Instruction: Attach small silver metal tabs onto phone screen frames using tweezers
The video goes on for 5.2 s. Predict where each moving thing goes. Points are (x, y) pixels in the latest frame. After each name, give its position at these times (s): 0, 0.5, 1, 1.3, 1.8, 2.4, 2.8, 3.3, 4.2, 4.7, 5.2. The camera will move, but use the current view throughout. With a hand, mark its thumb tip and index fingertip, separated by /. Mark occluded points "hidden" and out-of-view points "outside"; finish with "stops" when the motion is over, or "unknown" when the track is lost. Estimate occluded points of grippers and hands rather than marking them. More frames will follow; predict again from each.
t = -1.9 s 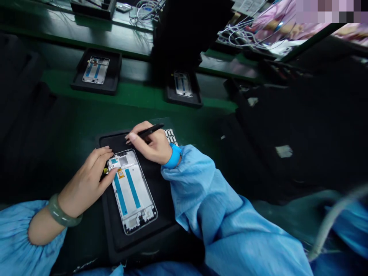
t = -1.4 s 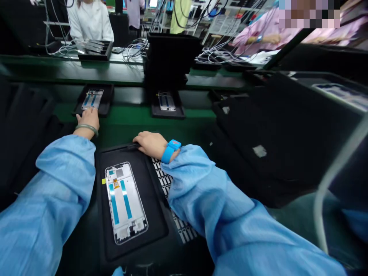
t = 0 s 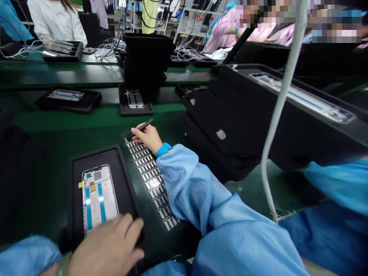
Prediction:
black tweezers: (143, 126) (136, 130) (137, 131) (135, 133) (137, 133) (137, 132) (140, 129) (134, 137) (124, 144) (103, 157) (105, 157)
black tray with phone frame: (101, 201) (103, 210) stops
small silver metal tab: hidden hidden hidden hidden hidden (126, 143) (118, 139) (109, 146) (101, 158) (88, 173) (89, 174)
left hand: (132, 235)/(139, 218) (128, 153)/(130, 147) (127, 155)/(129, 148) (128, 156)/(129, 148) (128, 156)/(129, 148) (128, 156)/(130, 149) (119, 148)/(120, 146) (111, 150)/(111, 152) (97, 171)/(98, 163) (89, 202)/(89, 185) (88, 203)/(90, 184)
right hand: (132, 130)/(136, 130) (128, 132)/(131, 133) (127, 132)/(132, 133) (127, 134)/(131, 134) (127, 133)/(132, 134) (130, 132)/(133, 132) (130, 129)/(131, 129) (120, 137)/(124, 135) (108, 149)/(112, 147) (89, 162)/(98, 159) (91, 165)/(98, 161)

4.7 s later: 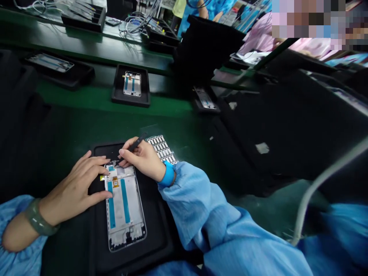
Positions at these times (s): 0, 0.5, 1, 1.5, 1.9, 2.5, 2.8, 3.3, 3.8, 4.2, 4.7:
black tweezers: (131, 149) (131, 149) (131, 149) (139, 139) (134, 144) (132, 148) (130, 149) (128, 150) (128, 152) (129, 153) (116, 153)
left hand: (109, 193)/(109, 175) (109, 194)/(111, 174) (105, 187)/(116, 170) (107, 185)/(117, 169) (109, 186)/(116, 166) (109, 186)/(116, 165) (109, 186)/(116, 165) (109, 186)/(116, 165) (111, 189)/(116, 166) stops
right hand: (117, 152)/(124, 149) (117, 155)/(122, 152) (117, 156)/(121, 152) (124, 142)/(128, 139) (121, 150)/(122, 143) (119, 154)/(118, 147) (117, 154)/(118, 150) (117, 155)/(117, 150) (116, 157)/(116, 156) (116, 157)/(118, 155) (109, 158)/(109, 156)

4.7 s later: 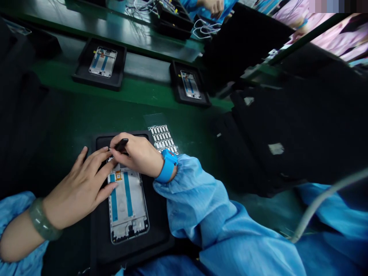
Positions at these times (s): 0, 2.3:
black tray with phone frame: (128, 197) (125, 86)
black tray with phone frame: (103, 62) (85, 50)
left hand: (115, 184)/(118, 159) (88, 77)/(90, 77)
right hand: (113, 150)/(112, 148) (154, 105)/(144, 97)

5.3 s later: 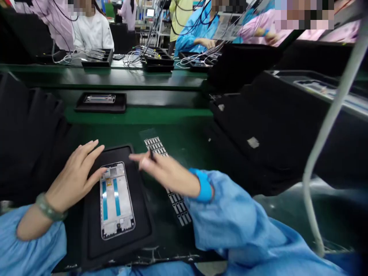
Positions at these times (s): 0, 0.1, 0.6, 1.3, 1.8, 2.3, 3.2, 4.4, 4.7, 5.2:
black tweezers: (152, 155) (163, 148) (171, 132) (164, 143) (167, 145) (168, 148) (161, 154) (156, 159) (155, 161) (148, 167)
clear sheet of silver tabs: (169, 186) (169, 186) (169, 186) (169, 184) (167, 188) (165, 188) (159, 202) (158, 208) stops
left hand: (102, 169)/(103, 147) (105, 163)/(105, 146) (118, 162)/(112, 144) (157, 149)/(156, 151) (148, 150)/(148, 149) (151, 154)/(152, 158) (132, 153)/(143, 166) (140, 166)/(141, 167) (138, 165)/(140, 172) (142, 172)/(132, 178)
right hand: (142, 161)/(137, 167) (157, 134)/(152, 149) (163, 129)/(163, 133) (158, 146)/(157, 142) (154, 144)/(155, 148) (155, 145)/(155, 153) (144, 156)/(145, 160) (144, 161)/(142, 162) (143, 164)/(141, 163) (139, 172)/(136, 170)

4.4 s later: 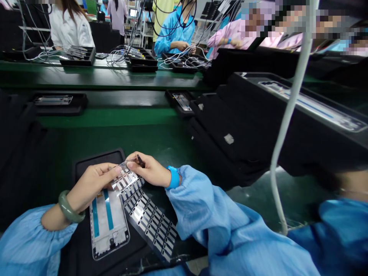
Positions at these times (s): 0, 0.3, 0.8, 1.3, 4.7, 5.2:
black tweezers: (140, 161) (139, 163) (132, 170) (132, 175) (202, 214) (262, 217)
clear sheet of silver tabs: (144, 211) (145, 213) (144, 212) (147, 218) (165, 201) (165, 201)
left hand: (123, 170)/(126, 170) (122, 169)/(124, 176) (126, 175)/(116, 183) (127, 177)/(112, 188) unknown
right hand: (127, 164)/(127, 164) (126, 167)/(125, 166) (123, 176)/(121, 173) (122, 181)/(119, 177) (207, 205)/(193, 194) (252, 208)/(224, 200)

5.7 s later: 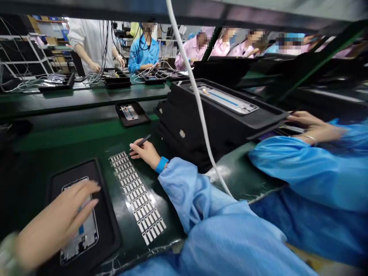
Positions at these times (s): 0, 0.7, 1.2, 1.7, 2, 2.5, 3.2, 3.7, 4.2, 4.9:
black tweezers: (141, 143) (135, 143) (119, 141) (89, 148) (83, 161) (84, 166) (85, 165) (88, 156) (86, 163) (81, 170)
small silver metal tab: hidden hidden (103, 154) (71, 167) (68, 178) (71, 182) (72, 181) hidden hidden hidden
right hand: (130, 144)/(134, 145) (128, 144)/(131, 145) (108, 142)/(111, 142) (73, 155)/(80, 154) (68, 167)/(76, 166) (71, 171)/(78, 170) (73, 172)/(77, 170) (75, 161)/(81, 160) (75, 170)/(76, 164) (73, 173)/(69, 169)

